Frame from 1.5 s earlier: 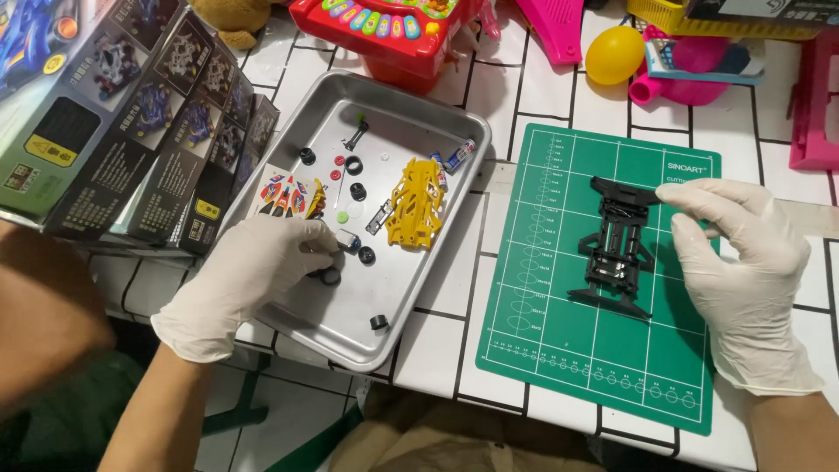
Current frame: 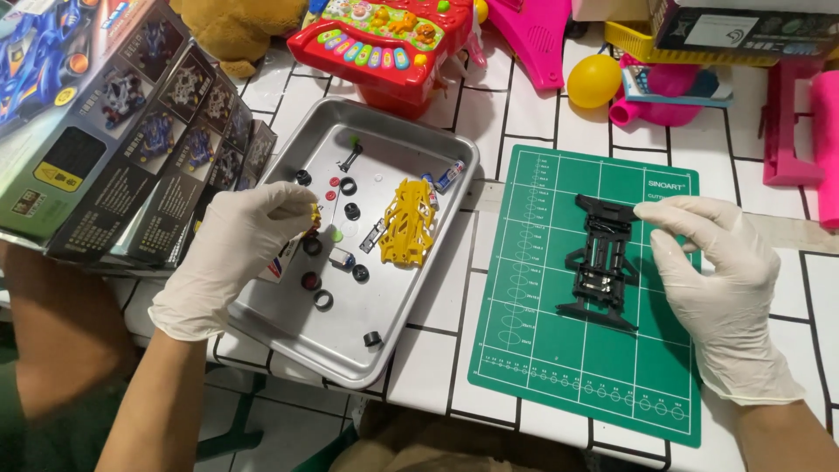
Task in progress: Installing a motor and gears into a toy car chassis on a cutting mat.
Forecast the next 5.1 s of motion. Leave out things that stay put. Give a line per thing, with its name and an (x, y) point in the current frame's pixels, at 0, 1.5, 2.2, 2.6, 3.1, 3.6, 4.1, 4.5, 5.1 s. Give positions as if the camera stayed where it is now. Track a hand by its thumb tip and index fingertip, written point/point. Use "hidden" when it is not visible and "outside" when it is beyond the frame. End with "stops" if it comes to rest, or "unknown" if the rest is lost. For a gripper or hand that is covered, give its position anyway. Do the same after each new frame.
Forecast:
colorful sticker sheet: (279, 260) hidden (282, 246) (282, 244) (275, 205) (248, 273) (292, 268) stops
left hand: (310, 225)/(314, 210) (338, 232)/(338, 222) (306, 219)/(319, 198) (285, 232)/(302, 187) (244, 176)/(269, 161) (248, 239)/(284, 235) (284, 232)/(291, 225) (279, 220)/(288, 209) (554, 229)/(560, 211)

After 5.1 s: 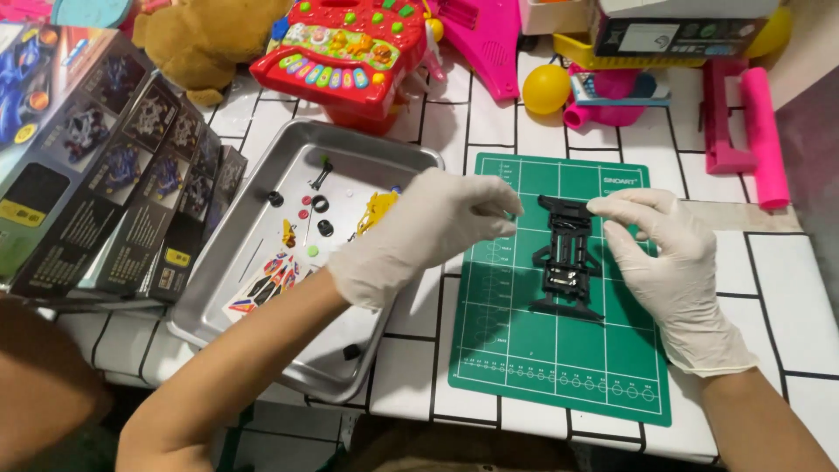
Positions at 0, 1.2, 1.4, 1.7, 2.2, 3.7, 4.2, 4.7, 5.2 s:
left hand: (511, 232)/(515, 215) (560, 225)/(575, 185) (560, 239)/(563, 183) (557, 247)/(561, 191) (558, 250)/(565, 188) (559, 251)/(571, 197) (551, 250)/(558, 204) (553, 248)/(562, 219) (552, 248)/(561, 222)
right hand: (614, 222)/(594, 208) (580, 213)/(579, 182) (585, 216)/(573, 181) (591, 215)/(570, 186) (591, 222)/(570, 189) (578, 206)/(568, 195) (575, 233)/(568, 200) (579, 228)/(566, 200) (580, 228)/(570, 194)

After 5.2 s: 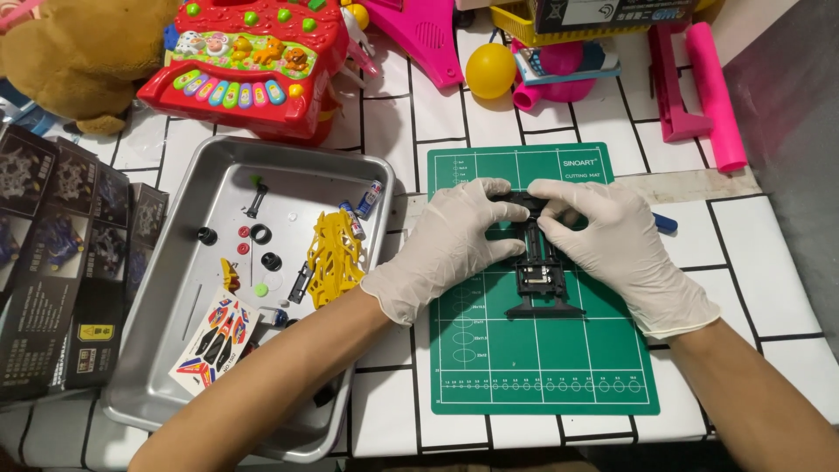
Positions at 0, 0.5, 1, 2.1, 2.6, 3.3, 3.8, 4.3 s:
small silver motor with blue end cap: (273, 316) (273, 316) (273, 316) (273, 316) (273, 316) (273, 316) (273, 316) (253, 309)
left hand: (519, 248)/(524, 217) (521, 247)/(526, 217) (522, 249)/(525, 215) (516, 249)/(524, 218) (527, 241)/(527, 204) (277, 304)/(294, 267) (251, 322)/(264, 323) (243, 326)/(253, 306)
right hand: (545, 222)/(530, 188) (543, 224)/(531, 183) (545, 224)/(531, 183) (544, 222)/(533, 188) (551, 212)/(538, 186) (584, 192)/(567, 177) stops

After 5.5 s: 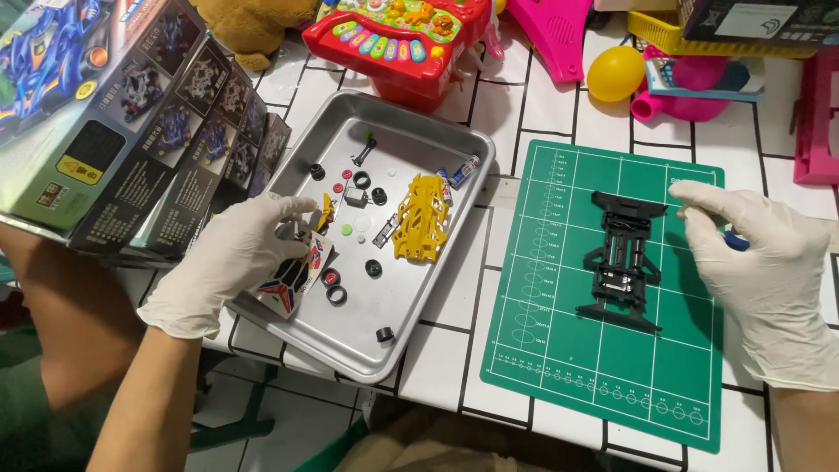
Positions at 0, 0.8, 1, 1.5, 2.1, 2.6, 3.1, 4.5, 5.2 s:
colorful sticker sheet: (294, 275) (265, 240) (277, 226) (295, 250) stops
small silver motor with blue end cap: (355, 197) (355, 197) (355, 197) (355, 197) (355, 197) (355, 197) (353, 195) (666, 236) (668, 222)
left hand: (308, 253)/(315, 209) (269, 208)/(302, 204) (282, 207)/(300, 193) (334, 227)/(347, 199) (313, 202)/(330, 186) (305, 232)/(313, 231) (344, 213)/(359, 187) (668, 259)/(706, 222) (334, 242)/(353, 233)
right hand: (694, 201)/(681, 189) (693, 203)/(681, 191) (693, 200)/(681, 189) (693, 201)/(677, 189) (711, 199)/(693, 186) (705, 205)/(693, 183) (705, 200)/(693, 184) (666, 249)/(655, 205) (667, 228)/(649, 207)

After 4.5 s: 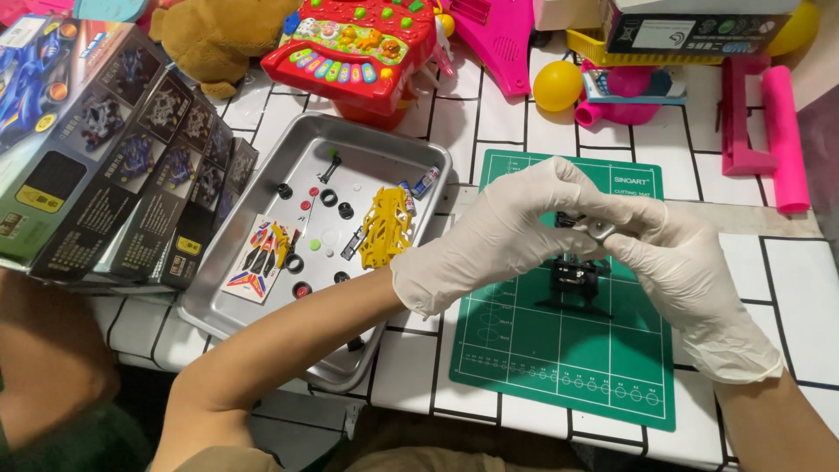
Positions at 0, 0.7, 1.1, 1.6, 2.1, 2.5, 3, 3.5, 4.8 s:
small silver motor with blue end cap: (599, 228) (603, 216) (605, 212) (594, 216) (599, 216) (591, 220) (587, 224) (588, 227) (577, 244)
tiny white pinion gear: (329, 253) (329, 253) (337, 254) (439, 237) (574, 215) (570, 216) (570, 219) (570, 222) hidden
left hand: (600, 249)/(625, 211) (300, 256)/(319, 246) (325, 255)/(333, 255) (533, 224)/(545, 206) (564, 224)/(572, 205) (563, 226)/(567, 203) (564, 231)/(570, 210) (563, 226)/(572, 210) (562, 249)/(552, 229)
right hand: (603, 241)/(591, 202) (602, 221)/(586, 203) (607, 219)/(588, 204) (591, 228)/(589, 200) (597, 224)/(596, 199) (587, 227)/(588, 204) (582, 234)/(581, 208) (582, 238)/(582, 210) (579, 247)/(571, 228)

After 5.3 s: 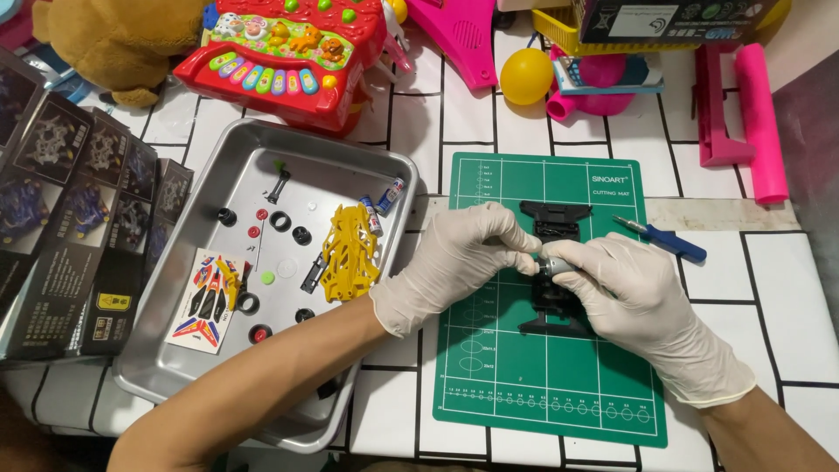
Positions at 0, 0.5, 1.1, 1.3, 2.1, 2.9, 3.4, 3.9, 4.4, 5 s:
small silver motor with blue end cap: (554, 266) (553, 266) (551, 270) (550, 270) (550, 272) (569, 279) (559, 262) (555, 275) (558, 285) (565, 284)
left hand: (539, 272)/(522, 253) (538, 272)/(521, 255) (539, 274)/(521, 257) (538, 274)/(518, 261) (536, 275)/(515, 262) (565, 288)/(582, 257) (564, 274)/(570, 250) (556, 262)/(571, 255) (561, 266)/(581, 235) (545, 274)/(553, 263)
right hand: (556, 268)/(548, 252) (553, 271)/(548, 254) (553, 271)/(550, 251) (551, 273)/(547, 252) (547, 276)/(544, 258) (574, 274)/(547, 270) (586, 260)/(562, 234) (568, 263)/(557, 252) (568, 277)/(560, 262) (568, 292)/(565, 275)

